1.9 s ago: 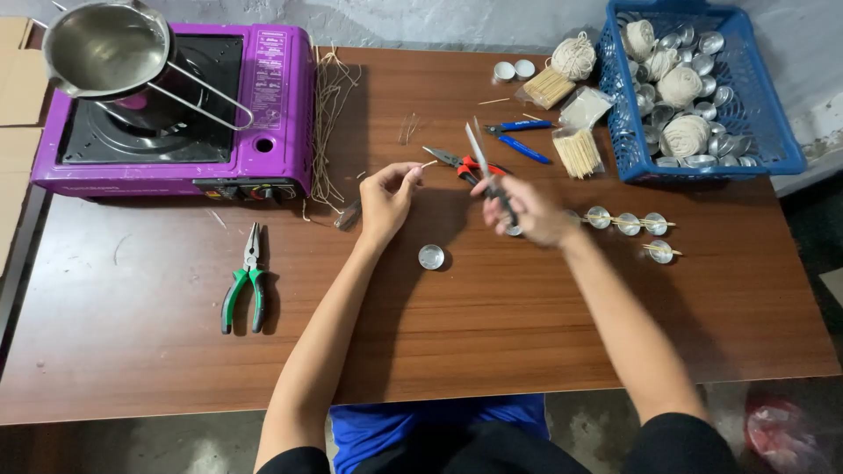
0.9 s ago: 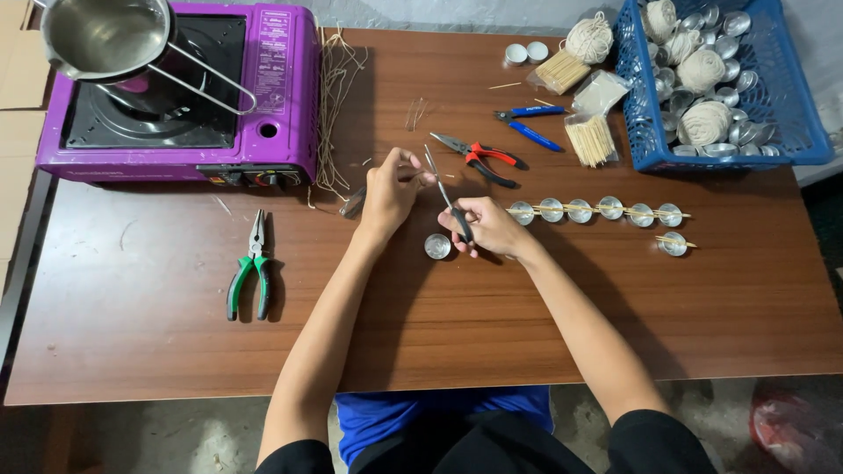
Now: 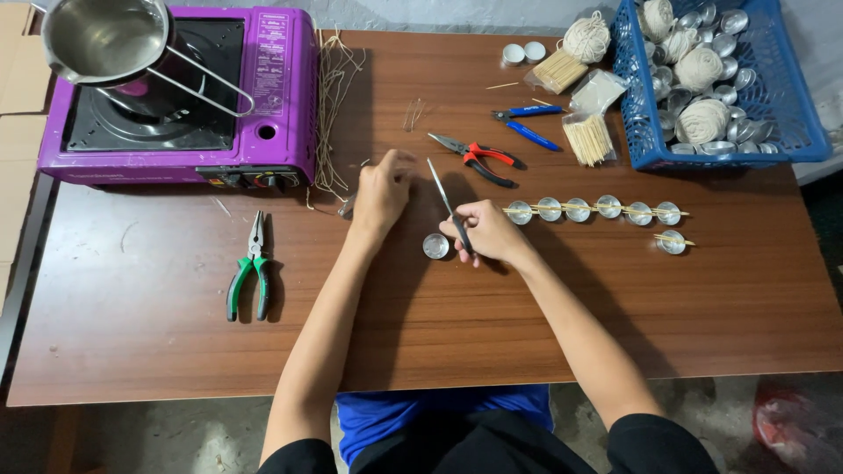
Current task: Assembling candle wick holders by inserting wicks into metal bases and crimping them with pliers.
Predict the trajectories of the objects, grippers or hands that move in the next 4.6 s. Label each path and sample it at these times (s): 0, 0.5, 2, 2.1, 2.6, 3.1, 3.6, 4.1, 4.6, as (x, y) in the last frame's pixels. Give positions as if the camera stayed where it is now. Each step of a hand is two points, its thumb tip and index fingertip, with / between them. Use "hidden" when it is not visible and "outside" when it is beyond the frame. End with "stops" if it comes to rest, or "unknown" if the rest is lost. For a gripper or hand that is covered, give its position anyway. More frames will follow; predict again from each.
dark-handled scissors: (452, 213) (532, 138) (513, 142) stops
left hand: (416, 174)/(412, 160) (403, 177)/(398, 174) (307, 230)/(299, 224) (297, 232)/(287, 230) (306, 214)/(297, 222) (317, 208)/(325, 209) (315, 220)/(314, 214) (200, 277)/(204, 267) (307, 236)/(301, 230)
right hand: (443, 232)/(449, 239) (545, 164)/(542, 144) (370, 169)/(363, 159) (364, 166)/(360, 158) (336, 191)/(334, 189) (319, 211)/(317, 200) (317, 222)/(313, 215) (277, 265)/(263, 262) (369, 212)/(363, 201)

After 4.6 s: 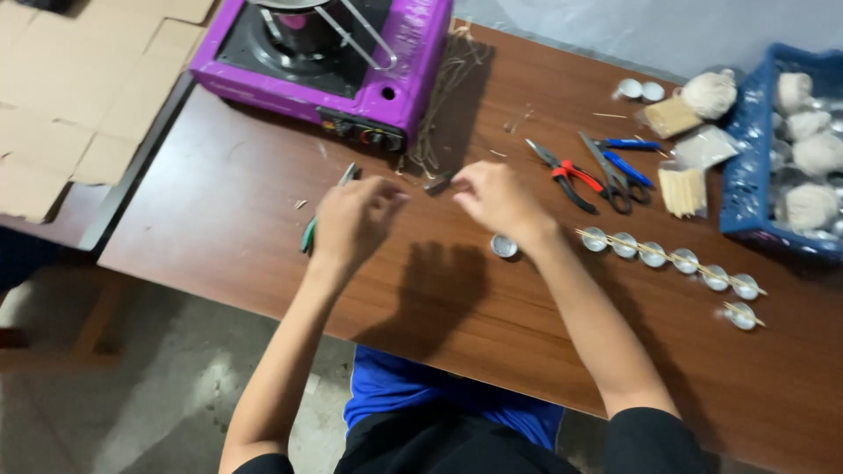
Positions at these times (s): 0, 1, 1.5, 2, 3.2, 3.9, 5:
blue-handled cutters: (623, 154) (623, 154) (623, 154) (621, 148) (560, 174) (562, 174) (562, 205)
thin wire piece: hidden hidden hidden (519, 94) (546, 135) (553, 136) hidden
left hand: (403, 199)/(399, 191) (497, 160)/(490, 156) (514, 128)/(513, 121) (541, 111)/(519, 93) (553, 129)/(539, 133) (560, 133)/(546, 138) (514, 132)/(509, 100)
right hand: (459, 195)/(456, 184) (582, 186)/(582, 183) (641, 179)/(642, 159) (621, 168)/(635, 136) (557, 185)/(557, 181) (559, 177)/(552, 191) (559, 208)/(568, 215)

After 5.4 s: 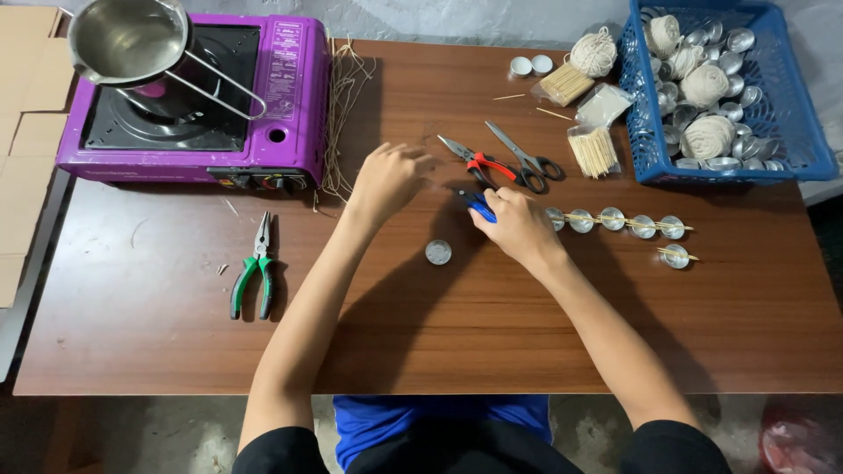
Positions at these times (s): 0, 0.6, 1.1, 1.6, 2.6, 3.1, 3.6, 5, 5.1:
blue-handled cutters: (478, 205) (518, 128) (503, 121) (517, 130) stops
left hand: (428, 184)/(440, 162) (414, 193)/(410, 187) (418, 203)/(412, 199) (419, 201)/(413, 196) (421, 202)/(412, 198) (419, 203)/(409, 202) stops
right hand: (471, 216)/(489, 201) (508, 140)/(526, 128) (494, 131)/(508, 116) (584, 134)/(585, 131) (594, 184)/(590, 187) (596, 180)/(592, 183) (589, 187)/(598, 185) (610, 189)/(608, 191) (613, 186)/(608, 189)

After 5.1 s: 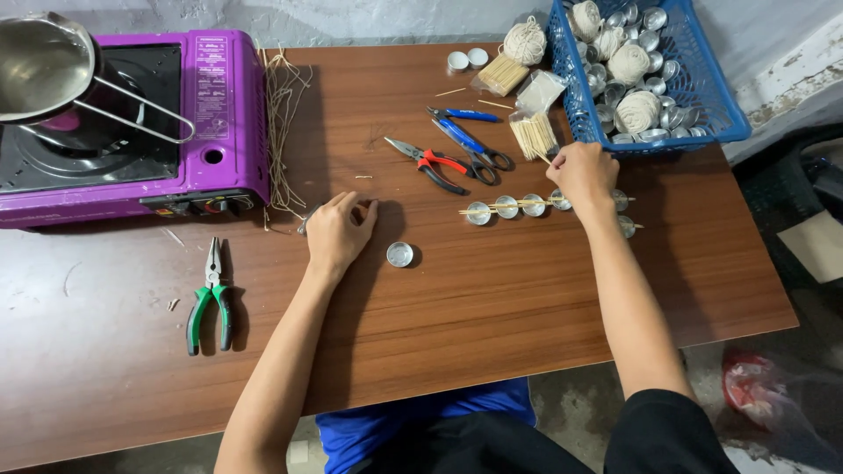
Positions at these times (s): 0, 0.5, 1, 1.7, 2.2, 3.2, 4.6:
pair of wooden toothpicks: (545, 159) (545, 157) (549, 158) (542, 160) (543, 161) (500, 173) (406, 213)
left hand: (375, 206)/(364, 209) (376, 206)/(366, 206) (376, 207)/(366, 206) (378, 206)/(366, 208) (377, 207)/(363, 211) (383, 203)/(385, 198) (411, 211)/(404, 208)
right hand: (559, 167)/(555, 171) (558, 164)/(553, 166) (557, 166)/(556, 162) (547, 170)/(546, 169) (550, 172)/(550, 170) (513, 192)/(515, 184) (412, 229)/(410, 229)

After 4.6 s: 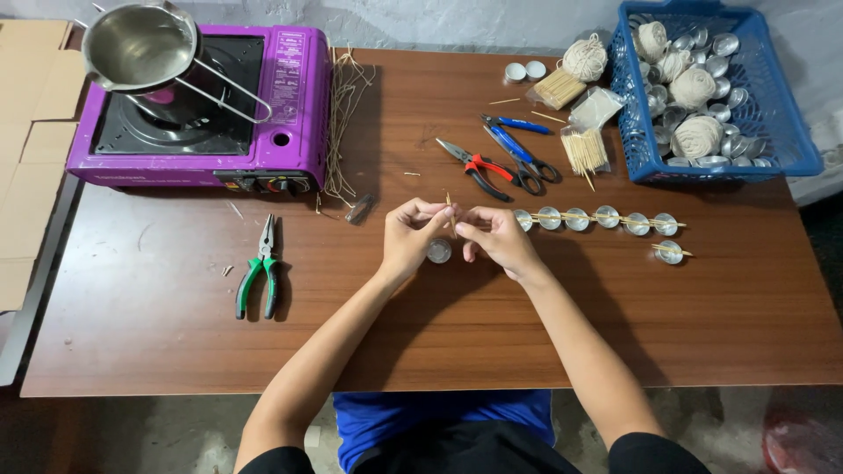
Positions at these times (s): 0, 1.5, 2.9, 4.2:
left hand: (456, 209)/(449, 206) (459, 220)/(459, 209) (455, 225)/(459, 230) (457, 224)/(453, 220)
right hand: (455, 227)/(453, 227) (465, 218)/(460, 198) (463, 226)/(457, 218) (470, 216)/(459, 209)

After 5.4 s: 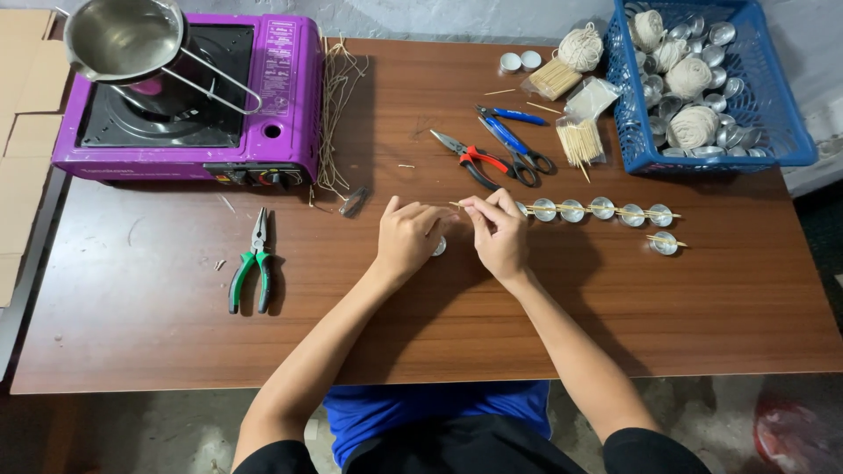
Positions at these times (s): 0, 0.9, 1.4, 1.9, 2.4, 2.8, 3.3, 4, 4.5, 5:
pair of wooden toothpicks: (461, 204) (458, 207) (462, 216) (458, 207) (455, 207) (456, 213) (444, 230) (460, 206) (460, 210) (475, 202)
left hand: (445, 215)/(449, 215) (440, 217)/(447, 207) (431, 210)/(439, 209) (446, 207)/(448, 202) (446, 224)/(443, 212) (437, 211)/(437, 212) (437, 225)/(441, 221) (457, 215)/(459, 208) (462, 210)/(454, 203) (472, 199)/(469, 204)
right hand: (470, 205)/(461, 201) (466, 206)/(459, 205) (458, 220)/(454, 219) (463, 210)/(458, 201) (464, 209)/(457, 206) (463, 214)/(455, 213) (452, 229)/(449, 228) (466, 208)/(459, 205) (466, 211)/(461, 210) (480, 202)/(473, 199)

